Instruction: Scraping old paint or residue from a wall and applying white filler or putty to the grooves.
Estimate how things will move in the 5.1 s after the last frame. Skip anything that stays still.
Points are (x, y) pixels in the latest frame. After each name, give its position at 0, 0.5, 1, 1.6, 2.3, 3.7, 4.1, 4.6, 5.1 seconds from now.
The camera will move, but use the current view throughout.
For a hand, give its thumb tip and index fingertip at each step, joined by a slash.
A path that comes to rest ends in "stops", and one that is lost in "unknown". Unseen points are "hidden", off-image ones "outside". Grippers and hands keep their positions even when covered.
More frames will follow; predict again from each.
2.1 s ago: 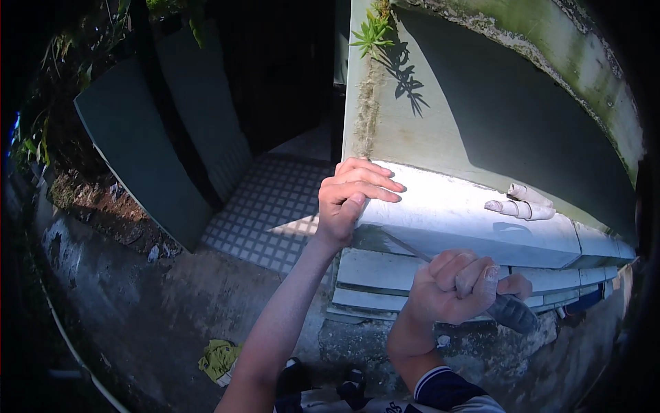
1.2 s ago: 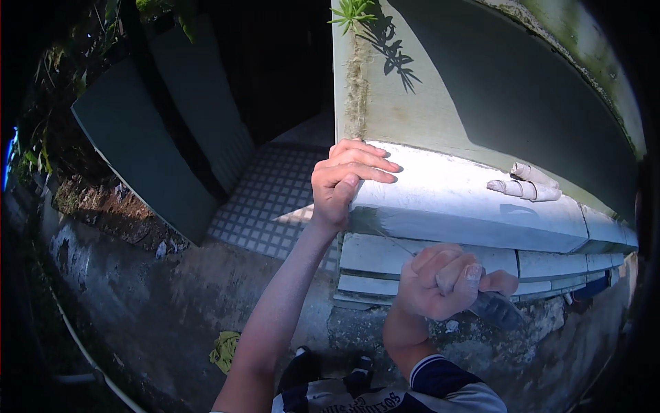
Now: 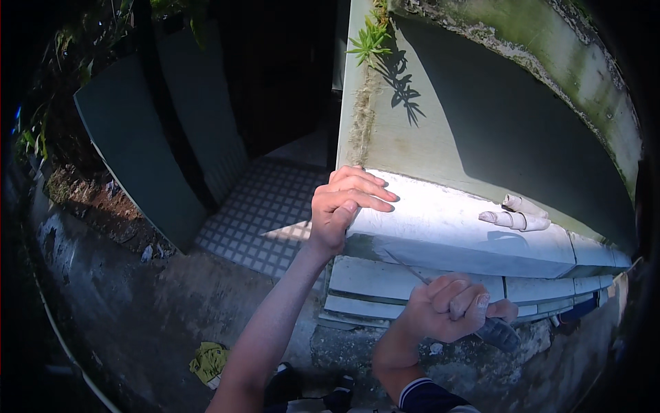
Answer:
metal scraper with dark handle: (493, 330) (486, 348) (474, 309) (489, 343) (485, 325) outside (468, 361) (479, 348) (467, 340)
left hand: (357, 204)/(386, 208) (358, 206)/(385, 210) (359, 204)/(387, 209) (358, 202)/(386, 208) (355, 205)/(383, 210) (367, 218)/(379, 214) (371, 216)/(377, 220) (368, 228)/(374, 223) (365, 231)/(374, 223)
right hand: (479, 289)/(479, 298) (473, 299)/(476, 305) (465, 292)/(469, 301) (490, 310)/(482, 318) (472, 302)/(477, 314) (420, 410)/(430, 410) (468, 339)/(503, 352) (478, 312)/(499, 330) (472, 314)/(488, 323)

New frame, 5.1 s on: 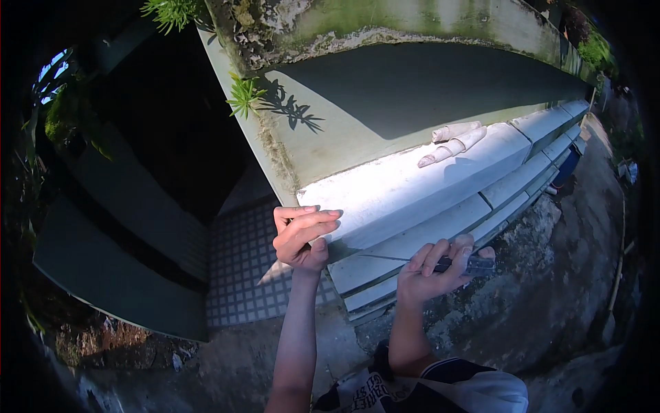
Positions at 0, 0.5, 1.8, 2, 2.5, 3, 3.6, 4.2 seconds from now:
metal scraper with dark handle: (471, 265) (479, 283) (480, 274) (488, 277) (485, 272) (490, 276) (472, 256) (489, 275)
right hand: (460, 243)/(480, 241) (462, 252)/(469, 258) (463, 241)/(473, 249) (468, 243)/(476, 252) (462, 236)/(471, 245) (471, 240)/(481, 249) (453, 229)/(466, 240) (466, 234)/(475, 245)

